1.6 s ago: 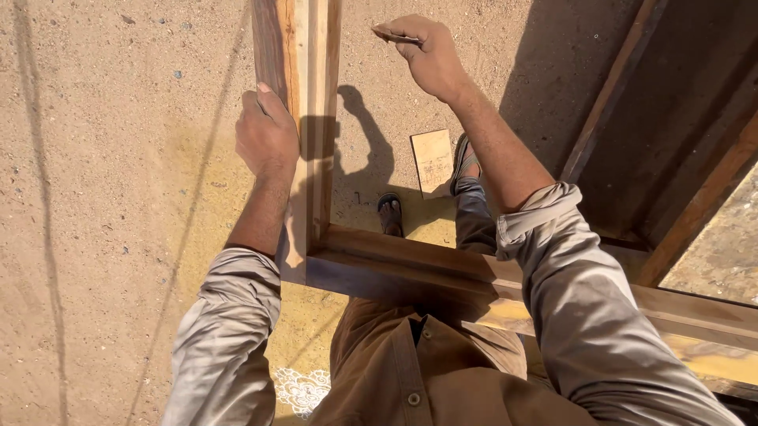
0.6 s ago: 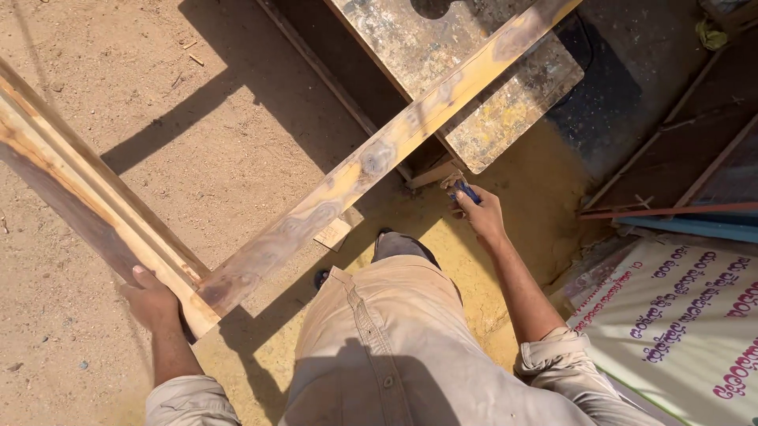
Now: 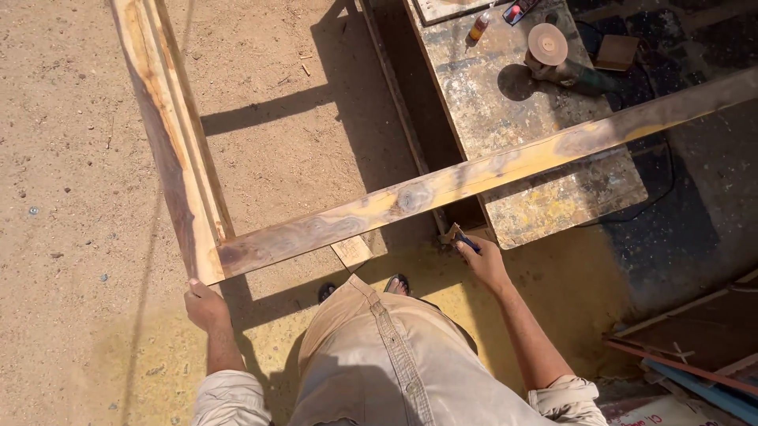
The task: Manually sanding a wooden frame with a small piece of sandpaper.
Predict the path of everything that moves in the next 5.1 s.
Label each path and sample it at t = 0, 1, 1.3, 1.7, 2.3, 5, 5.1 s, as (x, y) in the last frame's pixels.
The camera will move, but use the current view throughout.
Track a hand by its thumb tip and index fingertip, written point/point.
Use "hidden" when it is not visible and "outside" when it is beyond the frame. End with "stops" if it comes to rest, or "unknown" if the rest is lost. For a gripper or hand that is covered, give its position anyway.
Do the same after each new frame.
small blue scraper with brown filler: (462, 238) (235, 284) (178, 281) (32, 211) (133, 122) (201, 58) (191, 67)
left hand: (192, 280)/(202, 290) (164, 394)/(161, 403) (121, 411)/(120, 412) (98, 352)/(93, 370) (73, 173)/(68, 181) outside outside
right hand: (459, 245)/(463, 251) (234, 291)/(242, 292) (173, 286)/(185, 285) (26, 216)/(41, 215) (120, 123)/(131, 131) (183, 50)/(193, 64) (189, 59)/(202, 76)

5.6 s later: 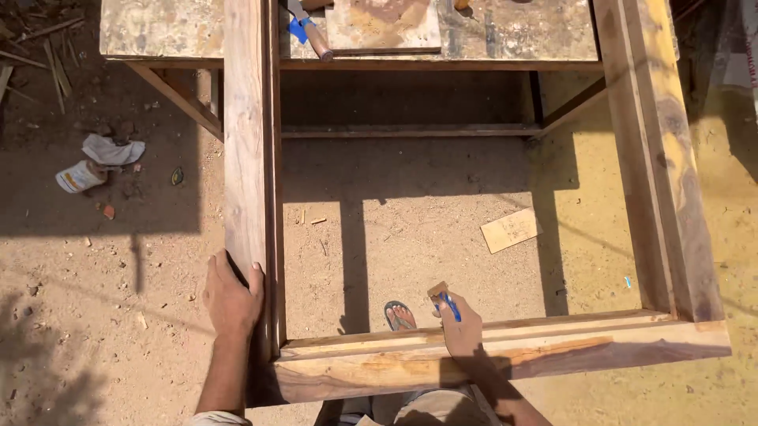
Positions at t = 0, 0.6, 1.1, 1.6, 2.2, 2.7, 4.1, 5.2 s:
small blue scraper with brown filler: (445, 301) (505, 330) (522, 257) (438, 38) outside outside (443, 143) (371, 298)
left hand: (253, 264)/(217, 248) (246, 274)/(216, 268) (253, 230)/(213, 222) (271, 148)/(222, 128) (275, 149)/(228, 129) (274, 148)/(227, 128) (273, 140)/(226, 128) (253, 306)/(217, 291)
right hand: (442, 302)/(441, 294) (507, 327)/(498, 325) (519, 263)/(523, 256) (440, 43)/(433, 31) outside (394, 4)/outside (442, 141)/(435, 135) (374, 295)/(368, 282)

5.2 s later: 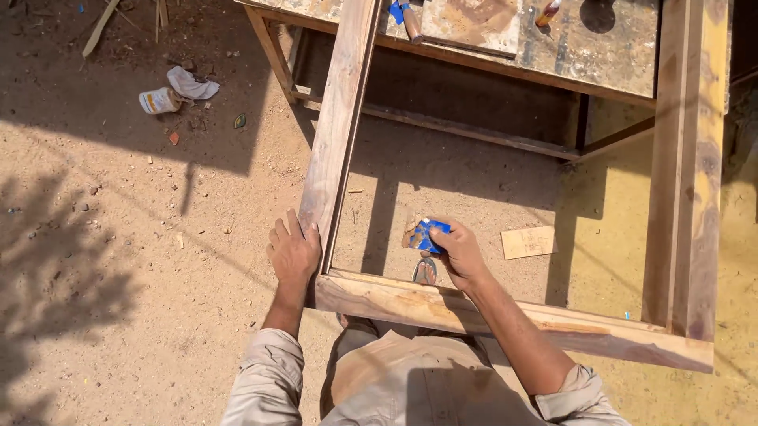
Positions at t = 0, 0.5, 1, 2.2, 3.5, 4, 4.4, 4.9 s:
small blue scraper with brown filler: (426, 234) (352, 219) (411, 234) (325, 268) hidden hidden hidden hidden
left hand: (316, 228)/(289, 208) (298, 251)/(282, 264) (291, 261)/(284, 276) (279, 261)/(275, 270) (280, 260)/(282, 270) stops
right hand: (431, 230)/(425, 222) (359, 222)/(350, 211) (415, 231)/(409, 224) (343, 270)/(325, 265) (341, 270)/(322, 266) (345, 272)/(341, 269) (341, 266)/(323, 266) (355, 264)/(347, 269)

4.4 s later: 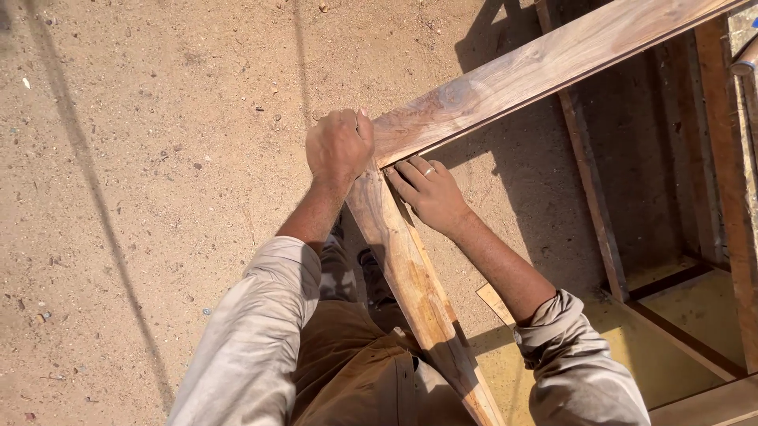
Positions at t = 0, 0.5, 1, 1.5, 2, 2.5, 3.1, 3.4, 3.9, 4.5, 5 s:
small blue scraper with brown filler: hidden hidden hidden (416, 185) (423, 185) (428, 186) (407, 201) (408, 197) (398, 184) stops
right hand: (403, 188)/(391, 169) (414, 201)/(402, 194) (399, 193)/(392, 181) (412, 188)/(405, 182) (384, 175)/(384, 172) (429, 181)/(424, 188) (411, 196)/(409, 199) (402, 194)/(401, 200) (394, 177)/(391, 180) stops

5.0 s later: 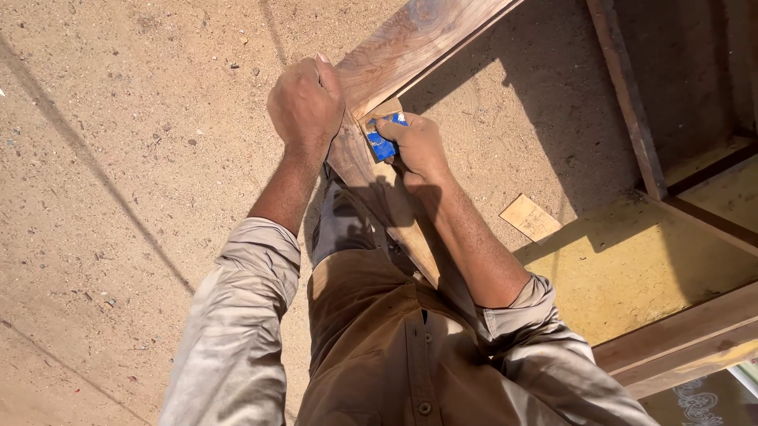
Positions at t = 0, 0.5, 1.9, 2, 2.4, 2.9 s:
small blue scraper with brown filler: (384, 134) (388, 126) (434, 116) (409, 128) hidden hidden
left hand: (322, 65)/(321, 87) (321, 60)/(320, 82) (326, 58)/(321, 80) (327, 58)/(322, 80) (327, 51)/(322, 71) (326, 50)/(321, 71)
right hand: (379, 123)/(377, 127) (382, 118)/(382, 122) (429, 123)/(428, 109) (417, 133)/(404, 119) (399, 115)/(381, 100) (392, 136)/(379, 127)

